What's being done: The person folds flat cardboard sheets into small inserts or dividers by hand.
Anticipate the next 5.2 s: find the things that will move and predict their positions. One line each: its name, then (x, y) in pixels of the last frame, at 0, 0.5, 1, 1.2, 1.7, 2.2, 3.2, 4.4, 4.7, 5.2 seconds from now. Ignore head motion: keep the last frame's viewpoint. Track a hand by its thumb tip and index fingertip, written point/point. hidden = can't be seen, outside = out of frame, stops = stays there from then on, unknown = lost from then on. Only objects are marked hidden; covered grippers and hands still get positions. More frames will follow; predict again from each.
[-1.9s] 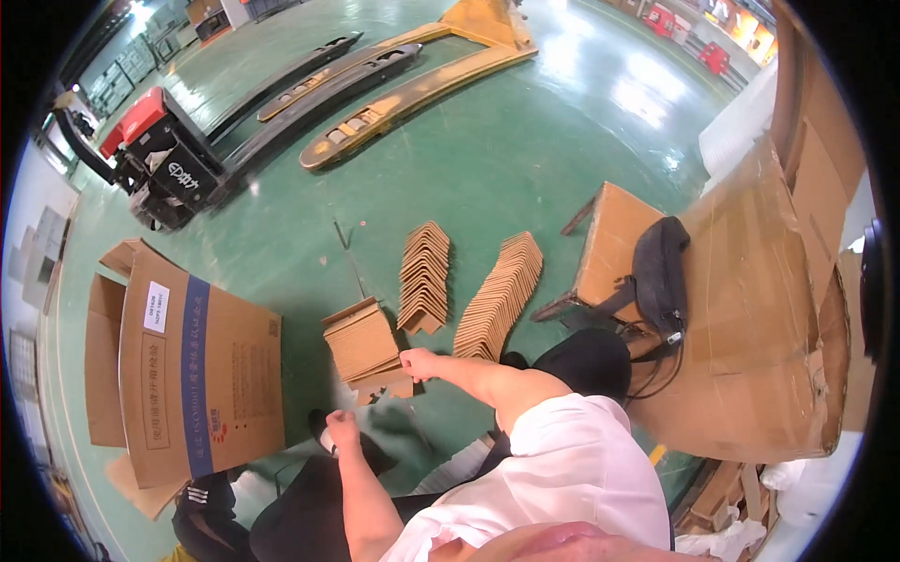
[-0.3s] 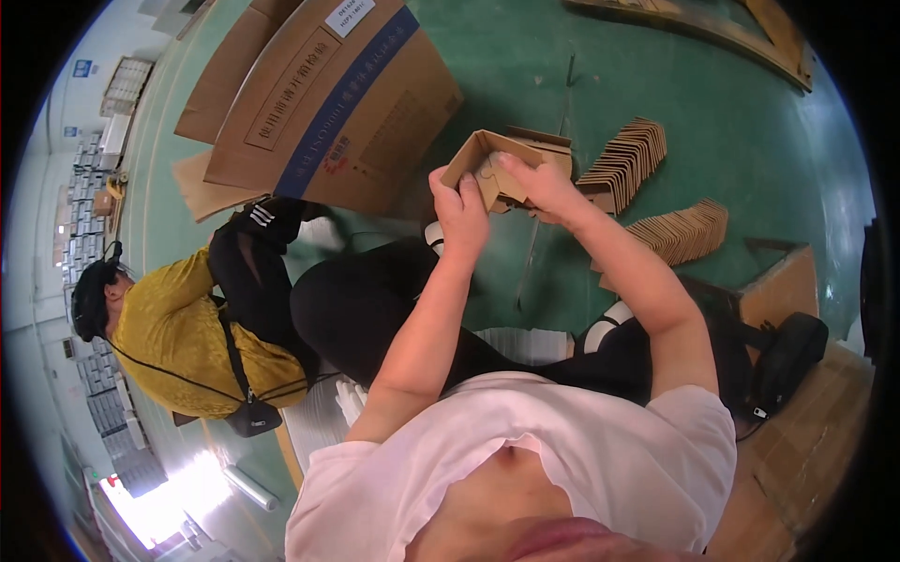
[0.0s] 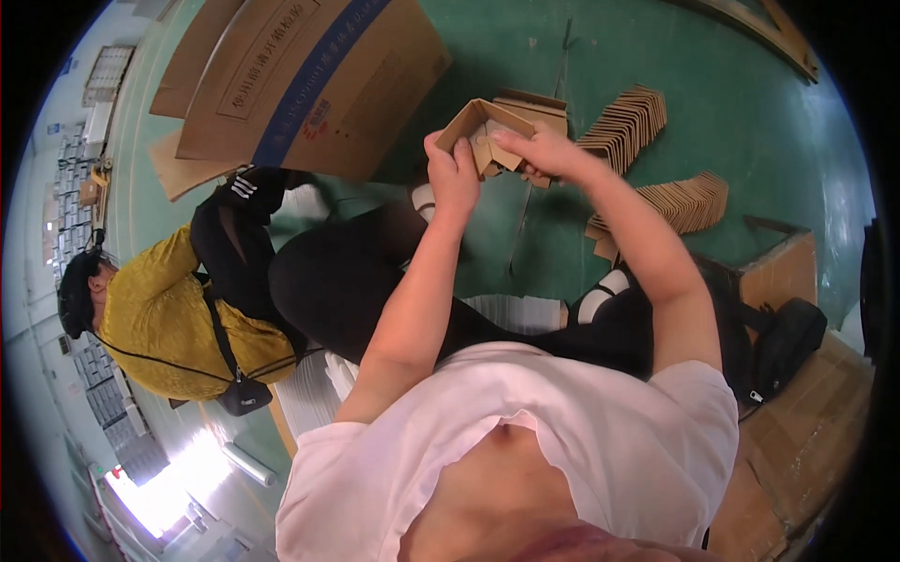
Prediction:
die-cut cardboard insert: (484, 136) (581, 186) (594, 163) stops
die-cut cardboard insert: hidden (517, 169) (517, 169) (517, 169) (517, 171) (511, 157) (473, 137) (475, 136) (475, 130) (502, 149)
left hand: (462, 139)/(453, 135) (526, 193)/(512, 175) (506, 190)/(498, 182) (489, 187)/(483, 180) (492, 177)/(470, 153) (473, 143)/(472, 146) (456, 146)/(451, 141) (457, 148)/(450, 142) (458, 139)/(451, 136) (473, 149)/(468, 145)
right hand: (496, 143)/(511, 153) (599, 175)/(597, 173) (605, 162)/(612, 156) (590, 161)/(595, 154) (544, 190)/(558, 177) (532, 165)/(538, 178) (492, 135)/(503, 160) (490, 136)/(492, 154) (491, 131)/(492, 145) (521, 135)/(523, 130)

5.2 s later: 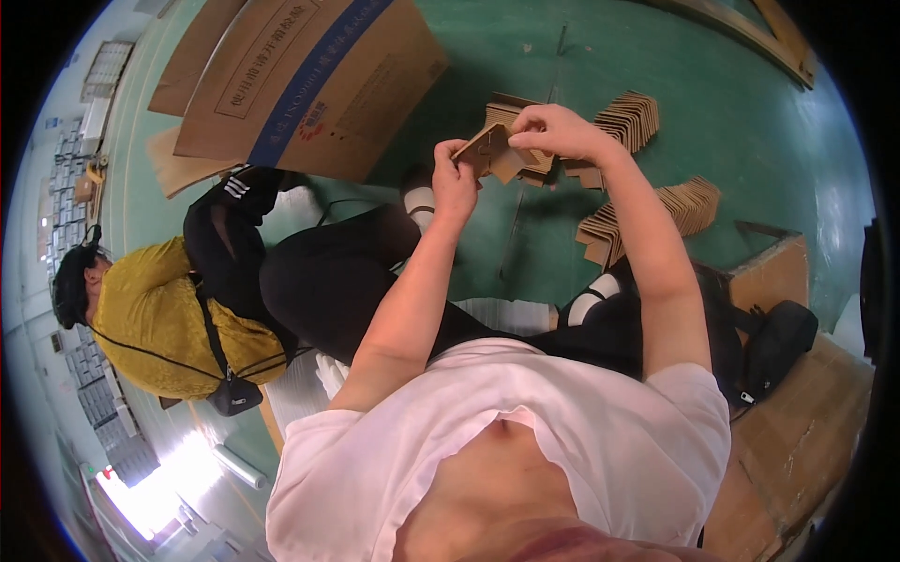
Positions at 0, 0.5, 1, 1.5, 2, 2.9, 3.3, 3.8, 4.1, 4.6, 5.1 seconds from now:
die-cut cardboard insert: (496, 152) (566, 181) (587, 170) (607, 163) (601, 165) hidden hidden hidden hidden hidden hidden
die-cut cardboard insert: hidden hidden (516, 169) (516, 169) (513, 171) (500, 152) (487, 140) (532, 112) (529, 112) (494, 173) (552, 183)
left hand: (468, 151)/(464, 147) (519, 178)/(492, 159) (497, 178)/(487, 173) (487, 187)/(480, 184) (490, 179)/(472, 158) (464, 140)/(480, 156) (468, 137)/(461, 137) (524, 121)/(514, 118) (534, 126)/(533, 117) (482, 175)/(473, 177) (535, 189)/(526, 186)
right hand: (516, 138)/(518, 134) (585, 162)/(590, 163) (604, 162)/(605, 161) (614, 154)/(620, 146) (551, 183)/(559, 175) (521, 142)/(529, 155) (507, 134)/(511, 157) (549, 99)/(553, 95) (551, 101)/(549, 101) (497, 175)/(503, 171) (565, 175)/(572, 173)

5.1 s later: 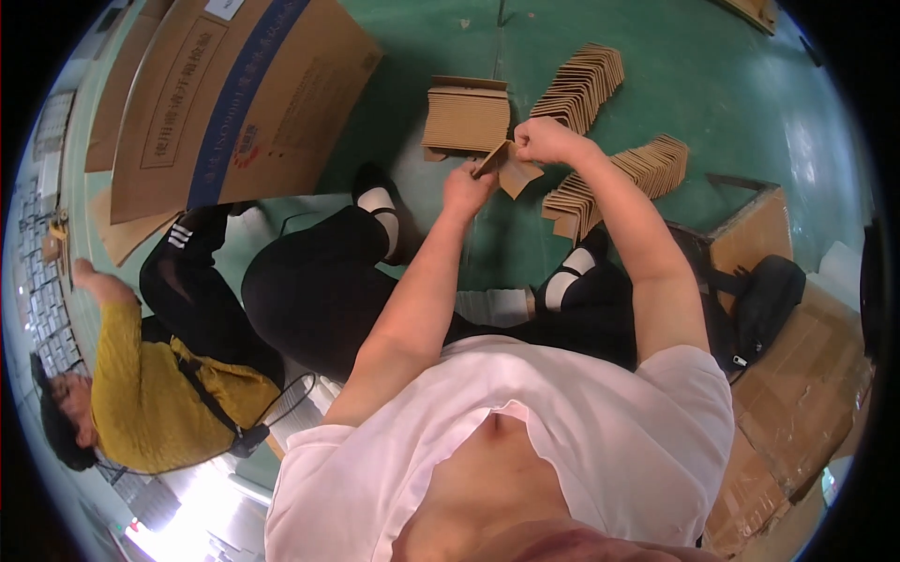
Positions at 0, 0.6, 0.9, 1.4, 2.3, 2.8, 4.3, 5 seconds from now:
die-cut cardboard insert: (509, 169) (551, 138) (555, 134) (555, 136) (555, 136) (555, 136) hidden hidden
die-cut cardboard insert: hidden (464, 158) (464, 158) (471, 165) (435, 118) (424, 121) (555, 138) (561, 147)
left hand: (493, 175)/(483, 172) (459, 187)/(455, 189) (437, 182)/(433, 179) (450, 169)/(426, 154) (409, 132)/(393, 126) (403, 139)/(392, 133) (468, 186)/(458, 177) (444, 159)/(426, 138)
right hand: (523, 156)/(529, 153) (567, 131)/(573, 131) (568, 134)/(575, 131) (509, 166)/(518, 151) (455, 107)/(455, 125) (446, 112)/(456, 141) (575, 135)/(579, 130) (511, 156)/(517, 144)

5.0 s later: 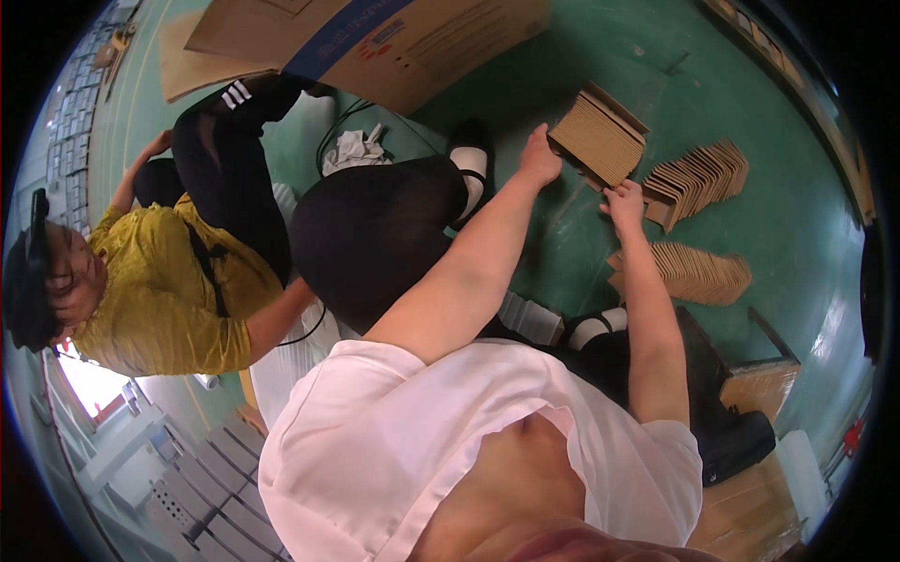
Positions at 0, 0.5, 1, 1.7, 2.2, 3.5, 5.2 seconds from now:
die-cut cardboard insert: (581, 167) (583, 190) (634, 175) (616, 161) (600, 156) (658, 217) hidden
left hand: (552, 155)/(544, 126) (554, 162)/(545, 156) (569, 118)/(566, 129) (567, 144)/(567, 139) (560, 144)/(563, 141) (607, 290)/(611, 270) (567, 283)/(571, 262)
right hand: (611, 189)/(620, 181) (614, 187)/(623, 185) (656, 162)/(636, 141) (614, 126)/(600, 127) (598, 135)/(590, 133) (664, 202)/(668, 190) (620, 177)/(624, 170)

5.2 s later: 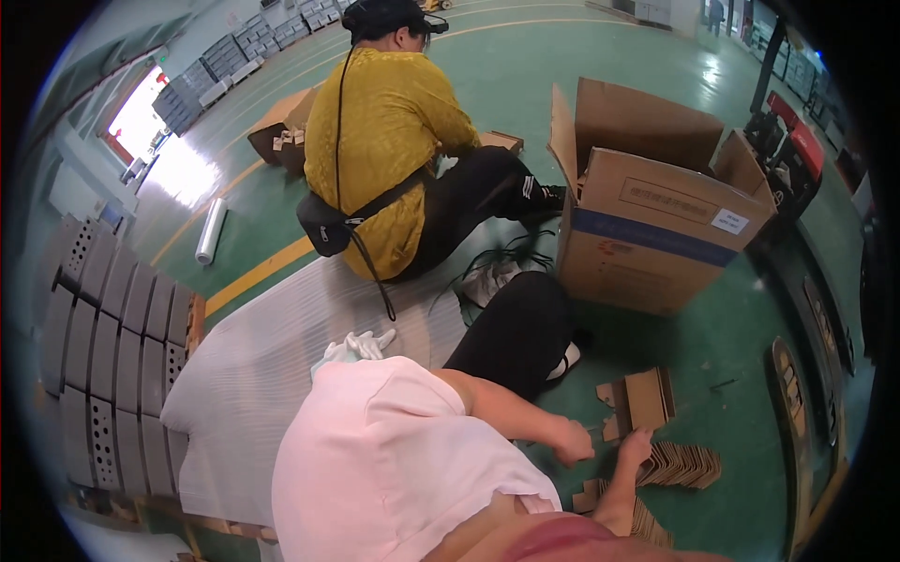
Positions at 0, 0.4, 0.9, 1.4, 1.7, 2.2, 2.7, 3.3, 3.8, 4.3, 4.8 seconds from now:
die-cut cardboard insert: hidden (624, 406) (652, 400) (662, 382) (683, 358) (688, 392) (682, 409) (644, 464) (654, 461) stops
die-cut cardboard insert: (613, 410) (613, 410) (613, 410) (613, 410) (613, 410) (613, 410) (613, 410) (613, 410) (613, 410) (600, 418) (633, 396)
left hand: (567, 466)/(577, 456) (583, 450)/(591, 440) (642, 375)/(634, 367) (651, 372)/(651, 373) (640, 349)/(637, 341) (640, 362)/(639, 358) (635, 379)/(634, 374) (614, 420)/(618, 407) (612, 420)/(616, 410) (618, 394)/(621, 383) (624, 367)/(619, 368)
right hand: (632, 435)/(639, 433) (643, 427)/(647, 425) (689, 409)/(690, 407) (676, 405)/(678, 391) (662, 361)/(654, 356) (654, 372)/(649, 370) (668, 402)/(670, 395) (644, 472)/(648, 470) (645, 468)/(653, 469) (598, 436)/(608, 433) (653, 416)/(653, 415)

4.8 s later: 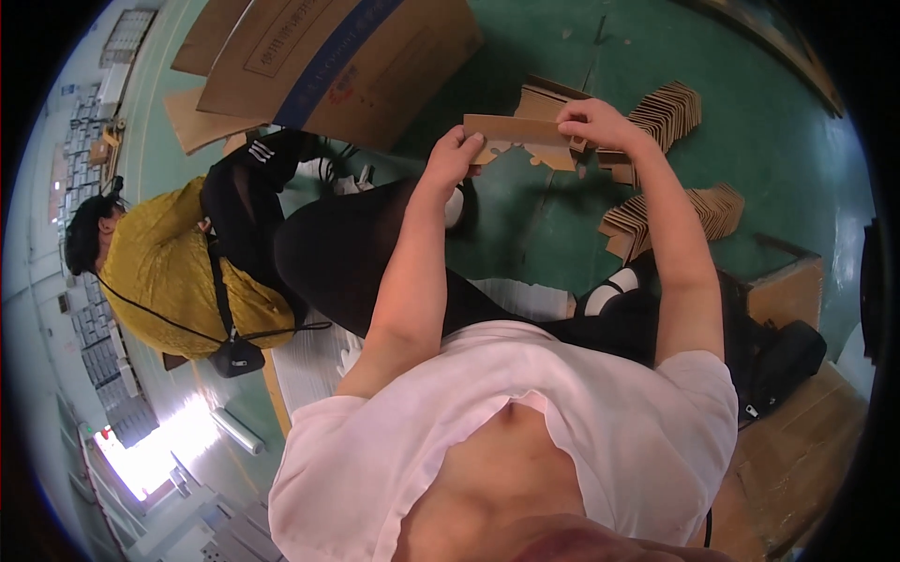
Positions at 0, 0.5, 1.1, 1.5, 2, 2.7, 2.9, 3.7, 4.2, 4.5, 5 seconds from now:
die-cut cardboard insert: (522, 140) (504, 120) (497, 113) (556, 154) (582, 173) (614, 162) hidden hidden hidden hidden hidden
die-cut cardboard insert: hidden hidden hidden hidden hidden (546, 143) (546, 143) (548, 155) (519, 179) (505, 214) (505, 214)
left hand: (480, 133)/(483, 137) (489, 130)/(472, 115) (482, 126)/(466, 113) (531, 159)/(514, 138) (515, 153)/(504, 133) (520, 155)/(512, 141) (525, 162)/(518, 149) (529, 168)/(525, 155) (539, 168)/(535, 158) (521, 156)/(517, 147) (490, 124)/(472, 126)
right hand: (562, 130)/(563, 128) (516, 111)/(510, 122) (524, 115)/(533, 125) (568, 148)/(574, 143) (601, 171)/(605, 171) (621, 156)/(627, 153) (582, 152)/(587, 143) (573, 155)/(571, 149) (576, 157)/(579, 151) (582, 142)/(584, 140) (577, 111)/(588, 115)

